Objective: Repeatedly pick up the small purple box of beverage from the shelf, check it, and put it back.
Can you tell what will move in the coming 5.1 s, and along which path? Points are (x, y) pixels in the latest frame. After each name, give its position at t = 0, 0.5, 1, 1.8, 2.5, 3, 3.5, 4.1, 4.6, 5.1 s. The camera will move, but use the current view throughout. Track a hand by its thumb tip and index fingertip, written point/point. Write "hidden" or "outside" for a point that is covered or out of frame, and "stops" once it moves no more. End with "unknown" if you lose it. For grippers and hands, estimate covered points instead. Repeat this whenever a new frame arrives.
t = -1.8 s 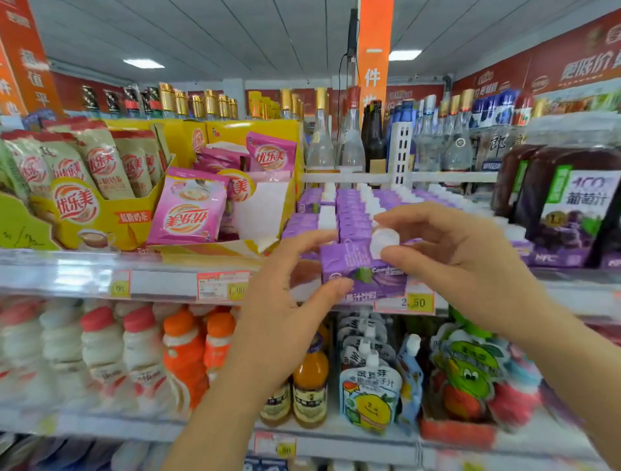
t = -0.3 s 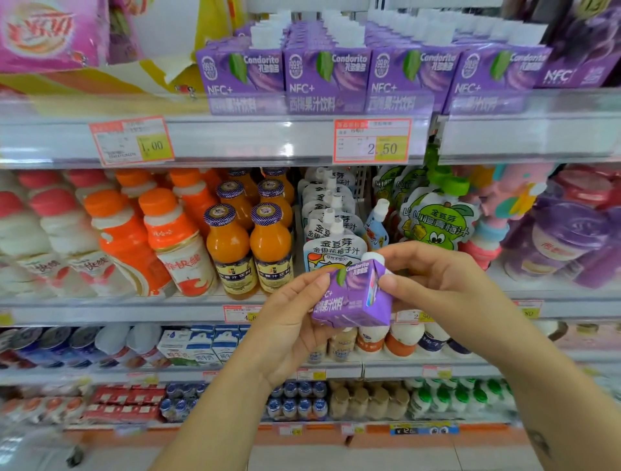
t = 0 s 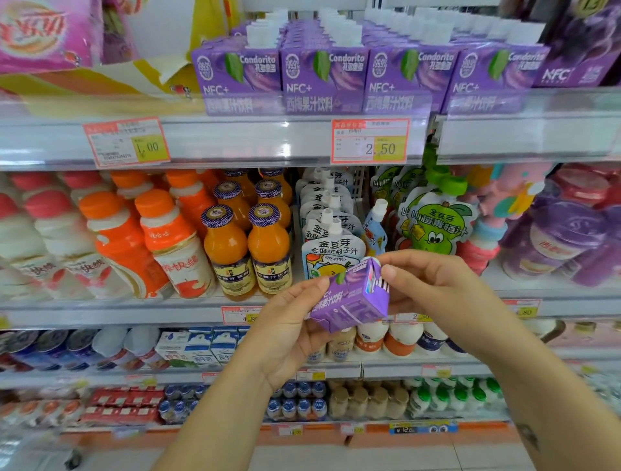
small purple juice carton with white cap: (351, 296) (353, 280) (344, 284) (343, 271) (326, 262) (322, 266) (295, 194) outside outside (240, 23)
left hand: (331, 283)/(344, 281) (322, 280)/(324, 255) (310, 271)/(324, 263) (332, 280)/(326, 227) (311, 261)/(315, 227) (303, 260)/(320, 244) (262, 173)/(307, 186) outside outside outside
right hand: (381, 268)/(363, 265) (381, 272)/(359, 261) (371, 259)/(351, 266) (364, 253)/(330, 261) (361, 249)/(347, 219) (335, 263)/(333, 220) (310, 205)/(289, 160) outside outside (243, 6)/(280, 34)

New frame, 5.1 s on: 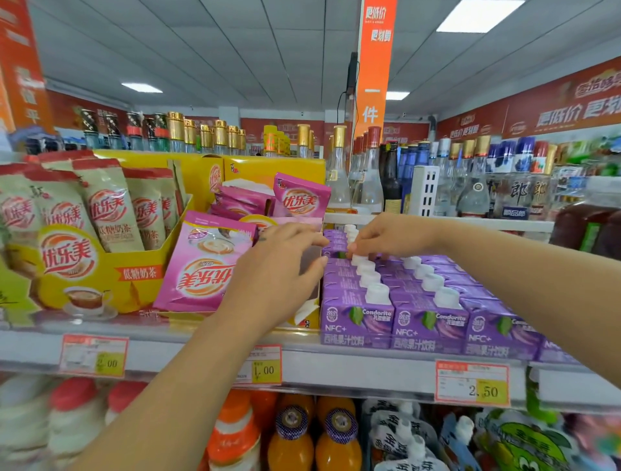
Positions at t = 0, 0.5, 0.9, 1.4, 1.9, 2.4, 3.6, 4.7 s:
small purple juice carton with white cap: hidden (341, 246) (362, 218) (467, 274) outside outside outside outside
left hand: (326, 251)/(329, 232) (327, 251)/(330, 232) (331, 245)/(330, 224) (466, 296)/(445, 240) outside/(521, 470) outside outside outside
right hand: (343, 246)/(365, 260) (346, 244)/(347, 239) (370, 198)/(370, 192) (500, 255)/(483, 224) outside/(550, 463) outside outside outside

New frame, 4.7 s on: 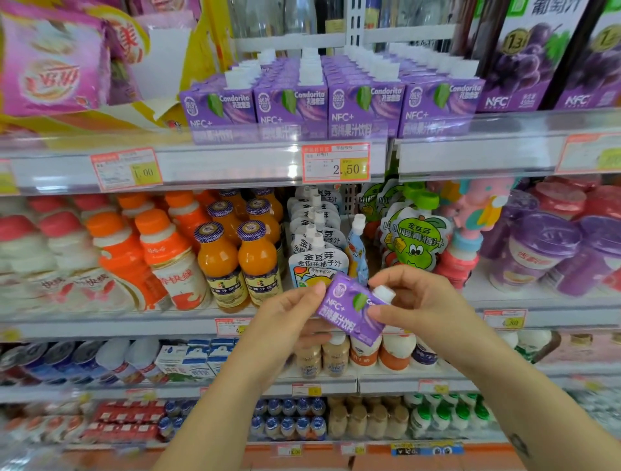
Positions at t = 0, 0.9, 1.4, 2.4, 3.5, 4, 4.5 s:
small purple juice carton with white cap: (353, 308) (333, 281) (335, 283) outside (244, 74) stops
small purple juice carton with white cap: hidden hidden hidden hidden (230, 47) (250, 62) outside
left hand: (326, 287)/(342, 292) (317, 283)/(323, 256) (315, 273)/(326, 255) outside (173, 31)/(189, 24) (175, 34)/(187, 21) outside
right hand: (364, 313)/(368, 290) (353, 290)/(346, 256) (362, 286)/(347, 251) outside (238, 50)/(239, 57) (254, 56)/(257, 51) outside

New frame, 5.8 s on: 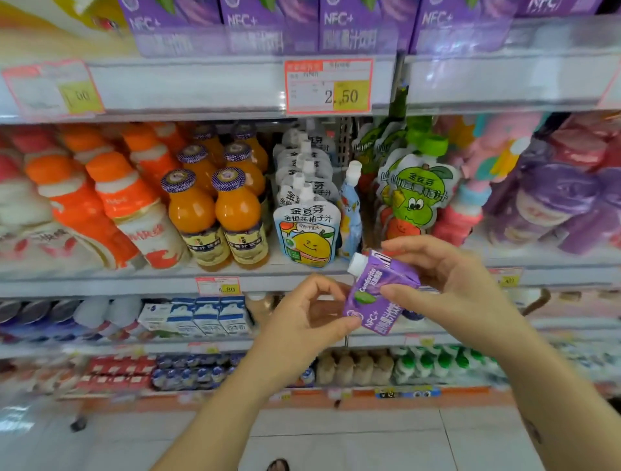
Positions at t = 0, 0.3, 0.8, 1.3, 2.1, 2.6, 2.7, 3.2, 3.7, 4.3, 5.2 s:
small purple juice carton with white cap: (380, 293) (382, 288) (388, 275) (394, 271) (381, 256) (377, 231) (378, 239) (355, 242) (307, 218) outside outside
left hand: (360, 319)/(345, 304) (362, 309)/(348, 293) (359, 259)/(377, 257) (370, 282)/(388, 271) (353, 237)/(360, 218) (347, 233)/(347, 191) (339, 234)/(346, 208) (331, 243)/(351, 232) (273, 199)/(312, 202) unknown
right hand: (382, 294)/(377, 250) (390, 298)/(385, 253) (398, 300)/(385, 228) (409, 248)/(393, 254) (415, 273)/(397, 209) (414, 221)/(383, 214) (391, 255)/(390, 210) (358, 269)/(358, 184) (318, 224)/(300, 172) outside outside

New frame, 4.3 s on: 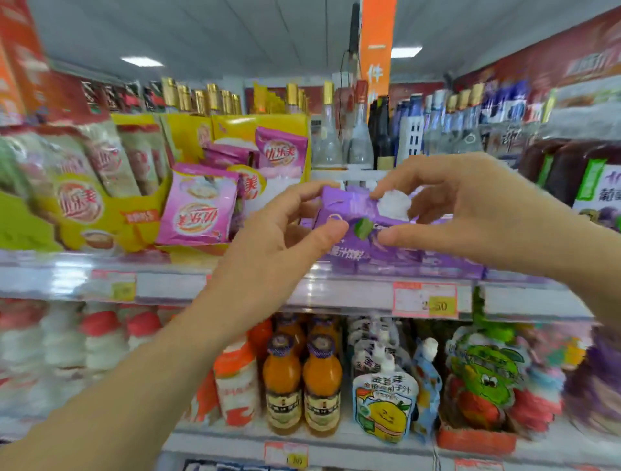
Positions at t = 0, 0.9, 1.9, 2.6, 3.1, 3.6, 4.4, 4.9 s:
small purple juice carton with white cap: (361, 227) (326, 183) (332, 206) hidden hidden hidden hidden hidden
small purple juice carton with white cap: hidden hidden (327, 192) (360, 150) (452, 289) outside outside (476, 449)
left hand: (346, 222)/(354, 180) (279, 177)/(286, 181) (278, 179)/(288, 181) (356, 161)/(344, 116) (446, 299)/(429, 253) outside/(450, 459) outside/(464, 464) (473, 451)/(457, 409)
right hand: (376, 240)/(366, 202) (331, 182)/(331, 165) (331, 187)/(333, 182) (381, 146)/(377, 128) (486, 297)/(490, 241) outside/(483, 466) outside/(482, 446) (512, 450)/(478, 437)

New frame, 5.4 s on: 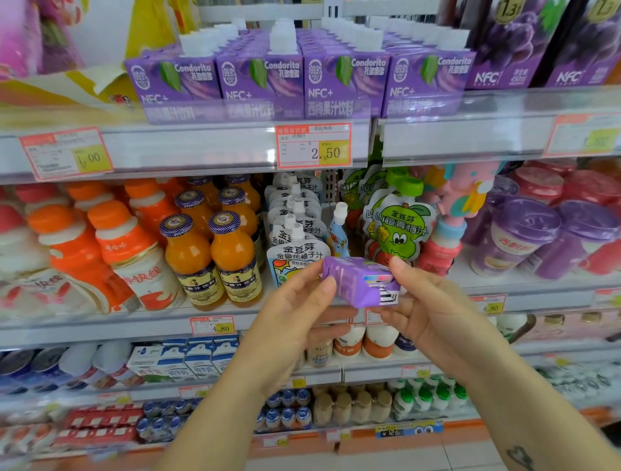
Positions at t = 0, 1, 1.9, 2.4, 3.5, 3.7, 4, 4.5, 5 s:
small purple juice carton with white cap: (360, 283) (348, 278) (335, 287) (263, 110) outside (217, 18) (218, 33) stops
small purple juice carton with white cap: hidden hidden hidden hidden hidden hidden hidden (230, 34) outside
left hand: (334, 283)/(341, 259) (342, 290)/(332, 246) (317, 285)/(325, 256) (238, 108)/(237, 74) outside outside outside outside outside
right hand: (392, 263)/(366, 277) (372, 280)/(357, 250) (357, 296)/(338, 237) (276, 123)/(278, 90) outside (211, 9)/outside (204, 4)/(224, 32) (227, 22)/(234, 21) outside

